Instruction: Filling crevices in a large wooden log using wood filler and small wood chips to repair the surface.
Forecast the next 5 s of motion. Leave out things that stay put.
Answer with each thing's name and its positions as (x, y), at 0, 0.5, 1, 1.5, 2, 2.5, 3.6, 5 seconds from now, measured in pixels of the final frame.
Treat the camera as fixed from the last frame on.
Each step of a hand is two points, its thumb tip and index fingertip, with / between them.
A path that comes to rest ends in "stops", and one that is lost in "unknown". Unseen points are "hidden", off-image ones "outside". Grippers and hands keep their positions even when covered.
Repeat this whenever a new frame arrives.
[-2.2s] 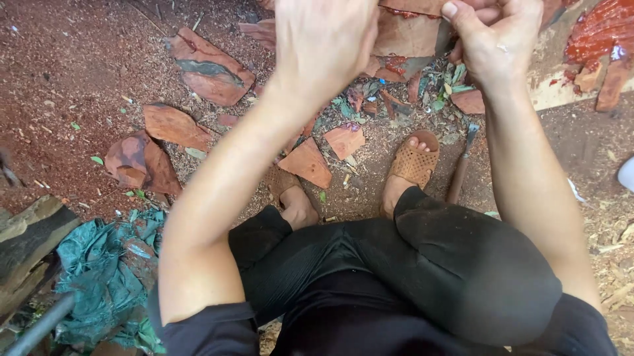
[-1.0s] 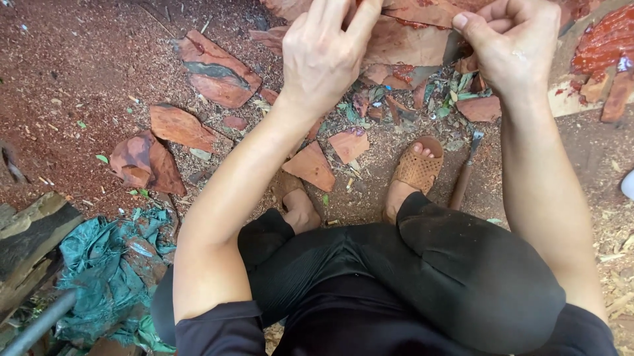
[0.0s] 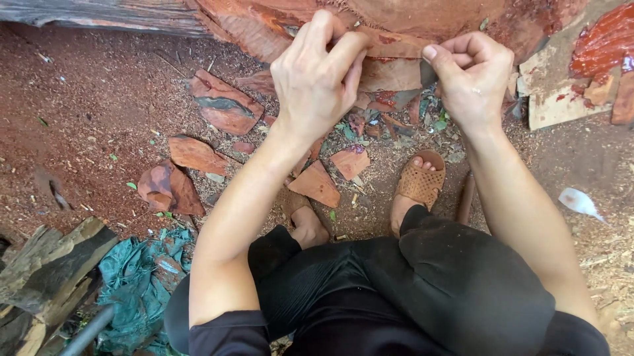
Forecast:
thin reddish wood strip: (391, 44) (393, 44) (380, 42) (392, 44) (393, 44) (430, 22) (432, 29) (406, 43)
left hand: (360, 42)/(365, 37) (357, 56)/(361, 35) (336, 59)/(342, 43) (362, 44)/(356, 24) (361, 34)/(348, 37) (377, 26)/(377, 11) (393, 14)/(381, 11) (373, 27)/(371, 5)
right hand: (432, 50)/(439, 56) (431, 51)/(441, 71) (522, 121)/(521, 118) (431, 52)/(433, 60) (431, 47)/(434, 62) (474, 39)/(486, 45) (469, 43)/(475, 50) (435, 51)/(441, 68)

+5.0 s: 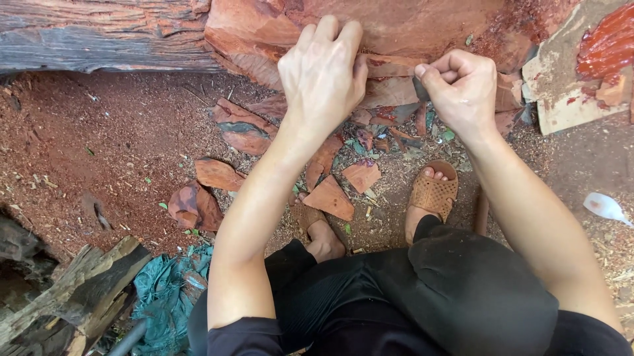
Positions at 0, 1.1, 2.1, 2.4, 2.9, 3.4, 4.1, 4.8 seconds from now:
thin reddish wood strip: (386, 66) (390, 54) (390, 54) (390, 54) (390, 54) (390, 54) (408, 59) (419, 60)
flat wooden filler spatula: (631, 102) (631, 102) outside outside outside outside (492, 49) (504, 49)
left hand: (355, 55)/(348, 37) (361, 94)/(373, 64) (509, 134)/(512, 137) (503, 134)/(510, 135) (504, 134)/(506, 134) (438, 147)/(429, 154) (373, 53)/(357, 49) (379, 61)/(374, 64)
right hand: (422, 69)/(430, 84) (457, 80)/(455, 90) outside outside outside outside (517, 76)/(509, 60) (533, 83)/(532, 53)

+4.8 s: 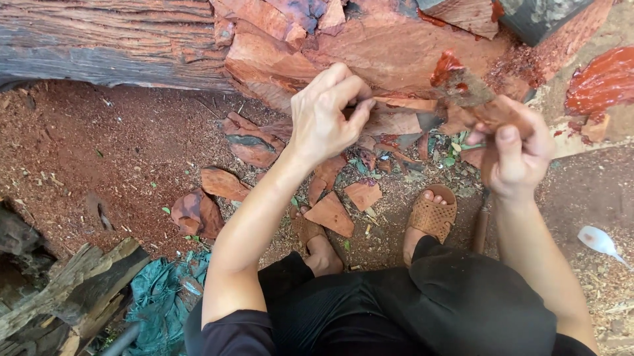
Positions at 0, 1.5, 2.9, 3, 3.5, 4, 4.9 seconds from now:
thin reddish wood strip: (401, 102) (393, 107) (392, 112) (395, 108) (403, 89) (404, 93) (399, 94)
flat wooden filler spatula: (477, 97) (432, 140) (465, 137) (474, 135) (632, 128) (595, 147) (595, 147)
left hand: (367, 100)/(361, 102) (374, 126)/(373, 136) (368, 131)/(369, 127) (369, 120)/(365, 124) (359, 88)/(354, 90) (362, 91)/(356, 91) (336, 97)/(334, 92)
right hand: (504, 128)/(503, 102) (451, 173)/(450, 150) (479, 156)/(477, 141) (502, 161)/(495, 142) (633, 162)/outside (512, 122)/(517, 125) (455, 94)/(456, 104)

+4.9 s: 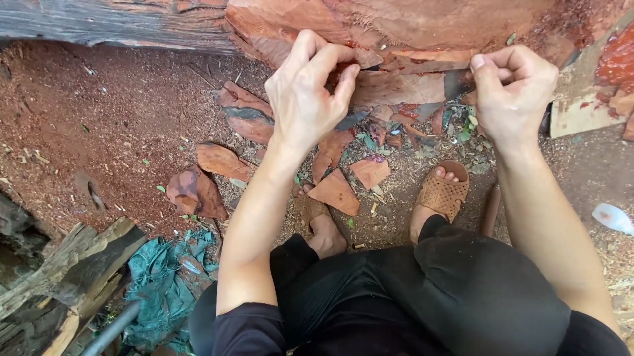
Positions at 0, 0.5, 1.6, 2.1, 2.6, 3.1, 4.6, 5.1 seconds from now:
thin reddish wood strip: (421, 59) (414, 63) (403, 60) (407, 61) (378, 60) (372, 61) (423, 70) hidden
left hand: (351, 63)/(349, 57) (357, 78)/(351, 55) (357, 67)/(358, 51) (358, 78)/(378, 56) (365, 74)/(350, 51) (355, 69)/(354, 51) unknown
right hand: (482, 60)/(482, 71) (473, 61)/(473, 73) (454, 65)/(465, 75) (451, 65)/(467, 76) (408, 58)/(400, 51) (416, 60)/(401, 60) (471, 63)/(471, 63) (446, 91)/(450, 89)

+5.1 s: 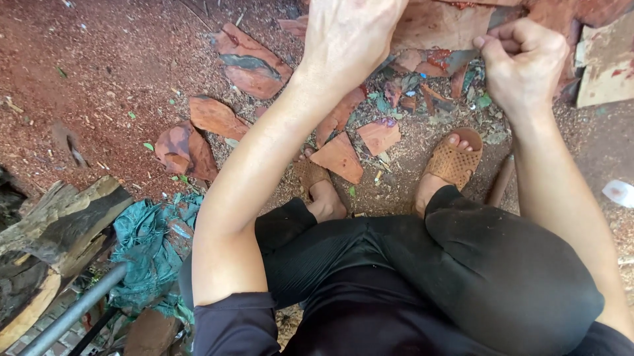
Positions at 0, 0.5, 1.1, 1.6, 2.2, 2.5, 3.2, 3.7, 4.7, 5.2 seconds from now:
right hand: (485, 38)/(491, 36) (487, 38)/(492, 35) outside/(530, 3) outside/(524, 2) outside/(521, 3) outside (541, 126)/(538, 126) (534, 132)/(533, 135) outside outside

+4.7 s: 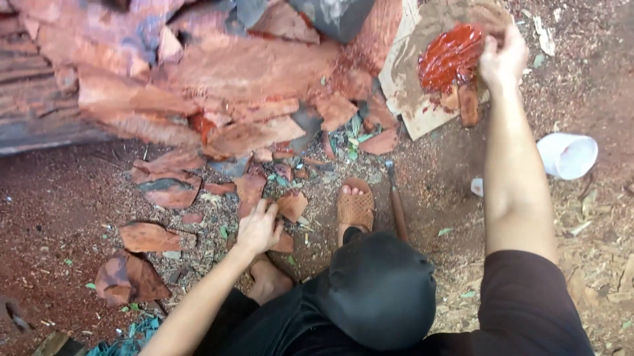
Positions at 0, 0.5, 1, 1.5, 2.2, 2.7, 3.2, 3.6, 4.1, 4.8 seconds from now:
left hand: (276, 225)/(274, 205) (274, 228)/(268, 210) (283, 218)/(276, 191) (262, 227)/(257, 212) (219, 259)/(216, 249) (216, 263)/(215, 247) (212, 260)/(208, 249) (211, 261)/(207, 249) (208, 258)/(205, 247) (264, 176)/(259, 168)
right hand: (493, 43)/(492, 34) (468, 16)/(482, 14) (460, 33)/(453, 34) (383, 110)/(387, 119) (323, 159)/(324, 160) (298, 153)/(298, 153) (275, 108)/(279, 116) (281, 98)/(284, 102) (327, 102)/(330, 106) (293, 129)/(294, 132)

